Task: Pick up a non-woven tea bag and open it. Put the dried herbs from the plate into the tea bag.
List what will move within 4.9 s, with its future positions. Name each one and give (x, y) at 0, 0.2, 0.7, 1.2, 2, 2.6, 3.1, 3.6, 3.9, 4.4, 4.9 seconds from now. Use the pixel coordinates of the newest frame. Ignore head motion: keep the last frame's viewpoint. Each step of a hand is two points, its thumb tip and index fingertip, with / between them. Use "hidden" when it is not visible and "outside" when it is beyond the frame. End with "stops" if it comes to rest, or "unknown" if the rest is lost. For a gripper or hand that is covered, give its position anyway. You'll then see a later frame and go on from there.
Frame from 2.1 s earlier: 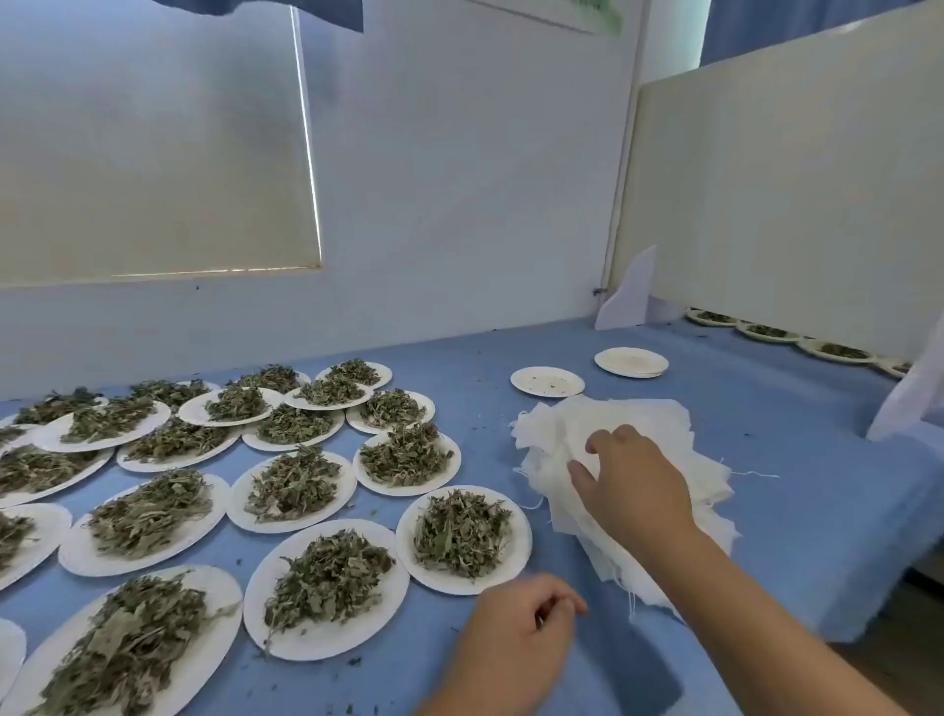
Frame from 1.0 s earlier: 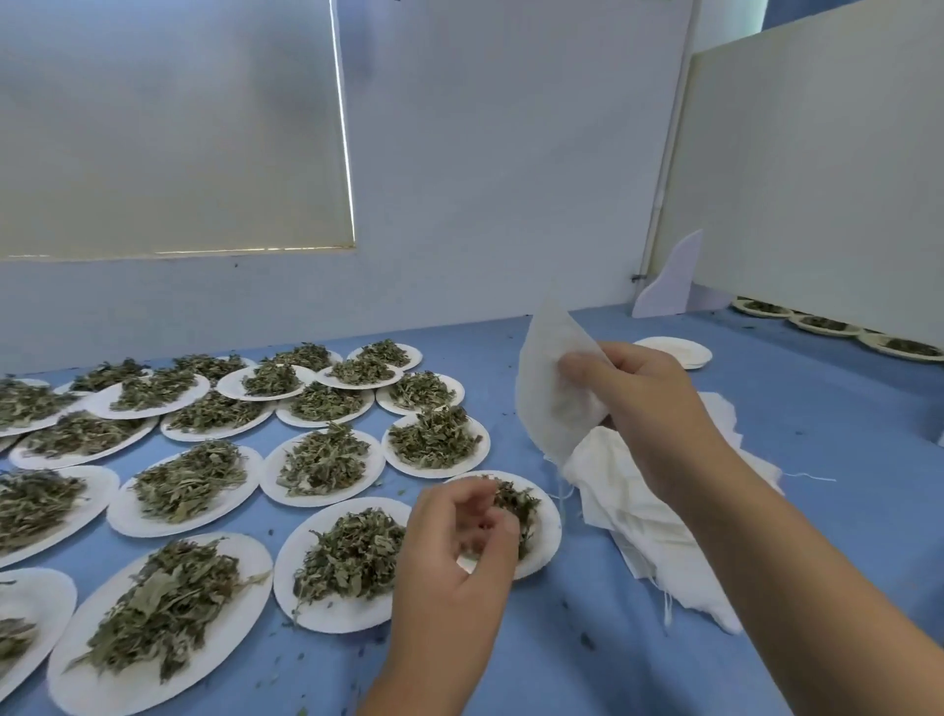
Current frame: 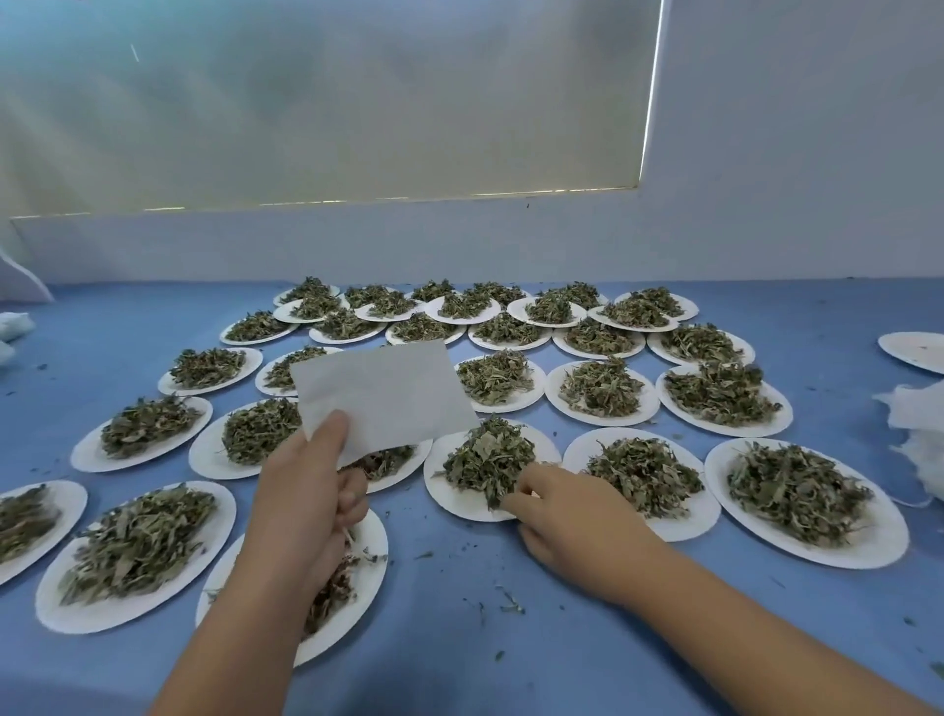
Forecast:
white non-woven tea bag: (383, 399) (381, 396) (391, 383) (462, 366) (518, 415) (506, 422) (516, 437) (513, 444) (528, 454) (514, 458) (516, 455)
paper plate of dried herbs: (491, 469) (492, 472) (509, 540) (552, 585) stops
left hand: (344, 418)/(357, 421) (339, 409)/(348, 418) (345, 392)/(350, 404) (420, 360)/(411, 399) (532, 449)/(532, 436) (522, 455)/(509, 469) (493, 434)/(489, 434) (480, 441)/(485, 427) (506, 449)/(521, 447) (485, 439)/(492, 440) (488, 445)/(499, 452)
right hand: (520, 521)/(512, 515) (520, 516)/(513, 515) (582, 604)/(568, 601) (642, 541)/(613, 541) (537, 444)/(542, 400) (525, 446)/(534, 411) (535, 458)/(533, 424) (539, 457)/(535, 424) (541, 456)/(540, 434) (501, 584)/(511, 525) (524, 568)/(506, 548)

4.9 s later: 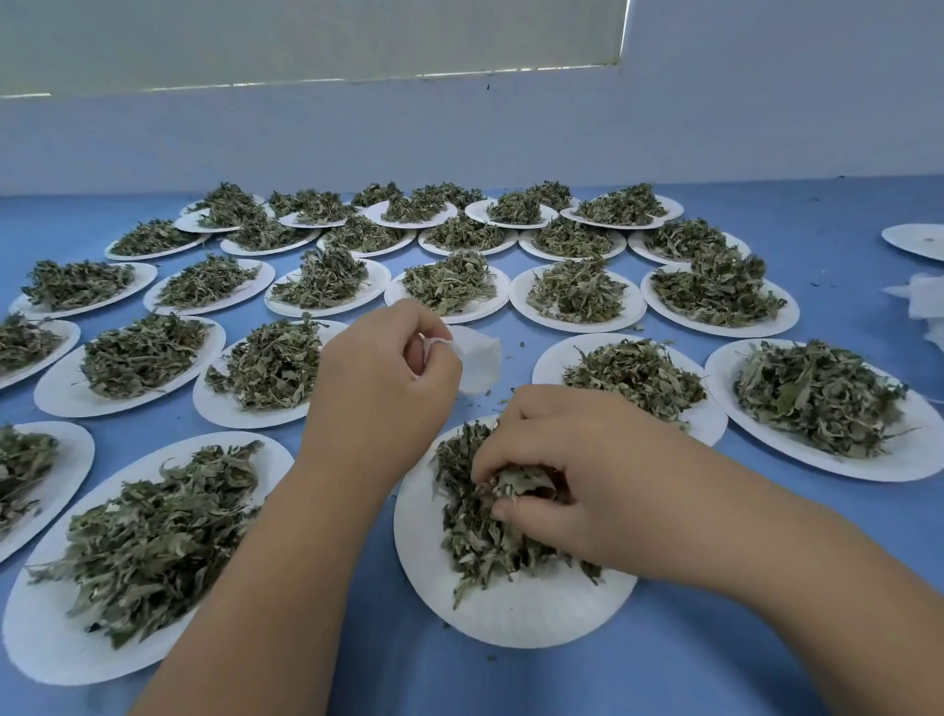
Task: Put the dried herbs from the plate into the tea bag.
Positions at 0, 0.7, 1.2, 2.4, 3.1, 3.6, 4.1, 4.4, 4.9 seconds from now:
white non-woven tea bag: (472, 360) (484, 357) (494, 364) (496, 357) (499, 358) (477, 353) (504, 347) (467, 329) (467, 332)
pinch of dried herbs: (522, 483) (513, 379) (505, 377) (498, 361) (499, 358) (484, 351) (470, 343) (461, 339) (454, 340)
left hand: (433, 347)/(447, 355) (463, 358)/(477, 360) (479, 356)/(498, 362) (469, 337)/(481, 354) (474, 336)/(492, 346) (470, 337)/(489, 346) (480, 335)/(502, 339) (425, 311)/(448, 310) (423, 310)/(439, 315)
right hand: (482, 504)/(456, 480) (498, 379)/(501, 359) (491, 382)/(501, 364) (516, 379)/(527, 363) (510, 371)/(501, 323) (470, 375)/(461, 385) (479, 362)/(491, 415) (464, 429)/(471, 406) (465, 468)/(448, 442)

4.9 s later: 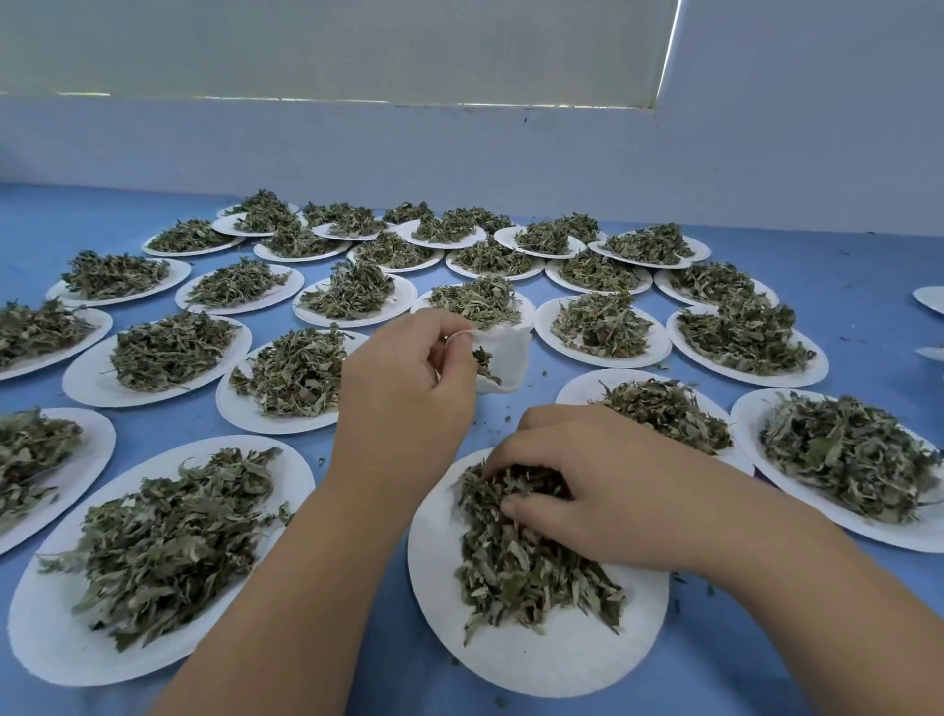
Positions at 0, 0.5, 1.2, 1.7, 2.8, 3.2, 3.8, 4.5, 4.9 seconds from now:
white non-woven tea bag: (497, 359) (510, 371) (534, 391) (536, 394) (529, 392) (528, 374) (530, 396) stops
pinch of dried herbs: (528, 481) (574, 424) (561, 401) (554, 403) (543, 400) (526, 380) (535, 397) hidden hidden
left hand: (456, 332)/(471, 339) (469, 344)/(486, 349) (518, 375)/(539, 384) (519, 378)/(543, 387) (516, 373)/(545, 379) (498, 349)/(516, 359) (513, 369)/(537, 380) stops
right hand: (486, 496)/(468, 467) (536, 435)/(511, 428) (531, 405)/(527, 389) (539, 405)/(516, 386) (551, 381)/(535, 377) (517, 443)/(571, 384) (548, 399)/(537, 398) (529, 404)/(519, 418) (519, 440)/(503, 413)

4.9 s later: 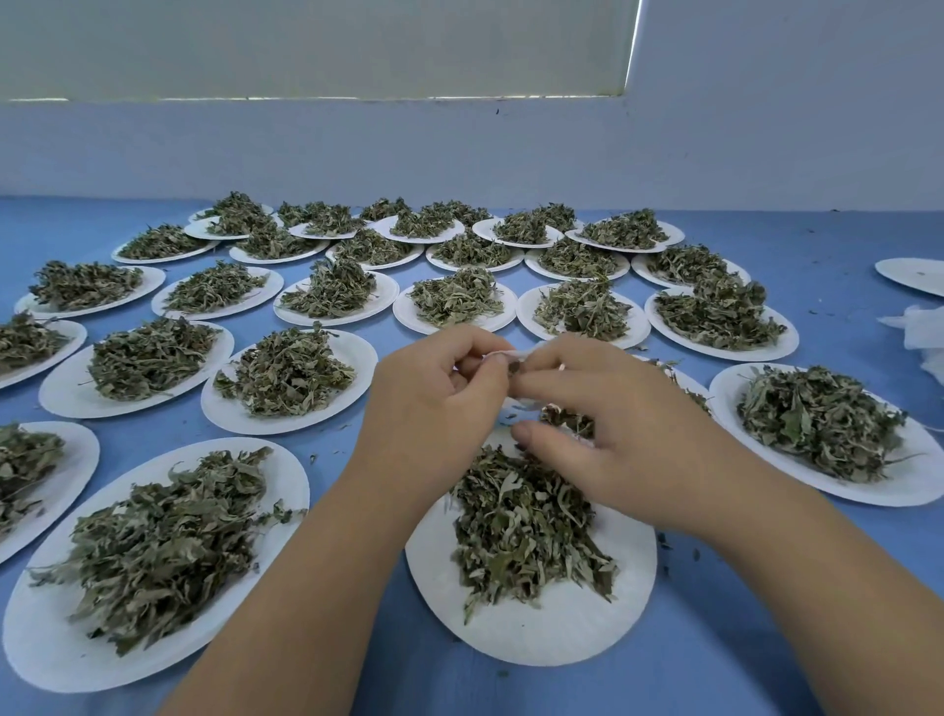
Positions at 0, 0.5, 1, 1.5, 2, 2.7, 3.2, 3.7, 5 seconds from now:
white non-woven tea bag: (516, 384) (509, 363) (509, 361) (518, 371) (532, 387) (522, 384) (516, 385) (522, 376) (523, 387)
pinch of dried herbs: hidden (563, 484) (564, 474) (584, 426) (563, 409) (539, 396) (537, 390) (534, 384) hidden
left hand: (500, 356)/(522, 364) (475, 339)/(499, 342) (474, 338)/(497, 343) (485, 346)/(515, 355) (504, 365)/(522, 370) (504, 364)/(524, 368) (502, 365)/(529, 371) (482, 341)/(503, 351) (508, 359)/(536, 361)
right hand: (507, 423)/(490, 398) (542, 535)/(497, 454) (541, 497)/(520, 478) (591, 428)/(557, 413) (556, 397)/(555, 408) (524, 394)/(517, 382) (520, 387)/(504, 386) (499, 438)/(538, 347) (526, 390)/(504, 372)

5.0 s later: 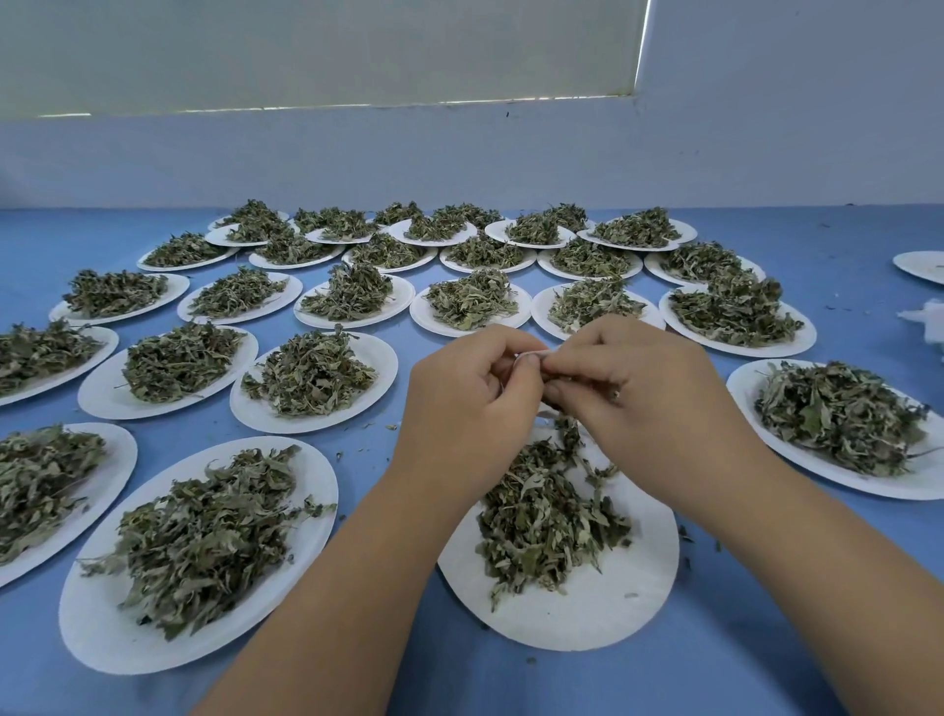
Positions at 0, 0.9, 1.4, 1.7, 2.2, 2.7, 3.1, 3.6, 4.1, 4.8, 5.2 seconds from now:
white non-woven tea bag: (543, 384) (545, 382) (541, 376) (542, 379) (555, 382) (532, 371) (519, 360) (524, 364) (526, 365) (542, 376) (546, 384)
pinch of dried herbs: hidden hidden (536, 373) (541, 376) (532, 371) (523, 366) (516, 362) (521, 364) (522, 365) (536, 376) hidden
small pinch of dried herbs: hidden hidden hidden hidden hidden hidden (571, 434) (577, 443) (574, 444) (613, 362) (550, 381)
left hand: (528, 357)/(556, 358) (528, 356)/(556, 361) (514, 344)/(538, 348) (515, 348)/(540, 354) (526, 353)/(556, 360) (515, 342)/(545, 344) (475, 320)/(509, 324) (483, 323)/(514, 324) (487, 325)/(519, 325) (503, 337)/(532, 339) (524, 349)/(557, 354)
right hand: (546, 387)/(524, 370) (528, 439)/(525, 415) (553, 399)/(544, 391) (549, 388)/(536, 375) (538, 391)/(540, 382) (537, 377)/(524, 401) (593, 360)/(563, 347) (568, 437)/(528, 423) (562, 433)/(533, 420) (612, 363)/(602, 347) (553, 381)/(541, 373)

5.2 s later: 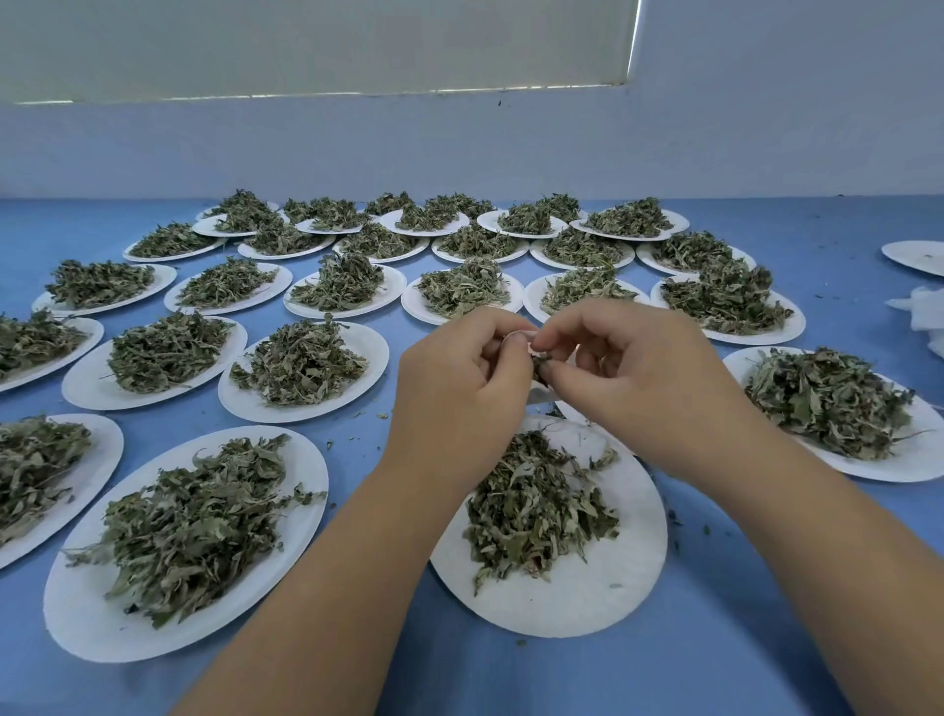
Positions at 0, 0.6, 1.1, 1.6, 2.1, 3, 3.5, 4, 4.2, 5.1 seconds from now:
white non-woven tea bag: (537, 369) (514, 359) (501, 344) (491, 328) (510, 366) (534, 377) (528, 370) (536, 369) (539, 375) (513, 361)
small pinch of dried herbs: (540, 365) (517, 357) (503, 344) (489, 328) (508, 368) hidden hidden hidden hidden hidden
clump of dried herbs: hidden (526, 512) (523, 510) (549, 473) (584, 385) (569, 376) (558, 372) (545, 380) (546, 368) (526, 355)
left hand: (515, 335)/(548, 339) (479, 318)/(511, 316) (458, 307)/(485, 304) (449, 297)/(474, 286) (477, 328)/(495, 317) (522, 344)/(544, 345) (513, 341)/(533, 336) (516, 340)/(542, 338) (524, 346)/(547, 345) (481, 319)/(502, 318)
right hand: (544, 367)/(531, 358) (533, 360)/(524, 355) (492, 570)/(452, 496) (504, 499)/(482, 482) (571, 387)/(549, 365) (529, 373)/(528, 358) (527, 373)/(520, 346) (538, 365)/(522, 339) (531, 369)/(533, 355) (506, 395)/(546, 319)

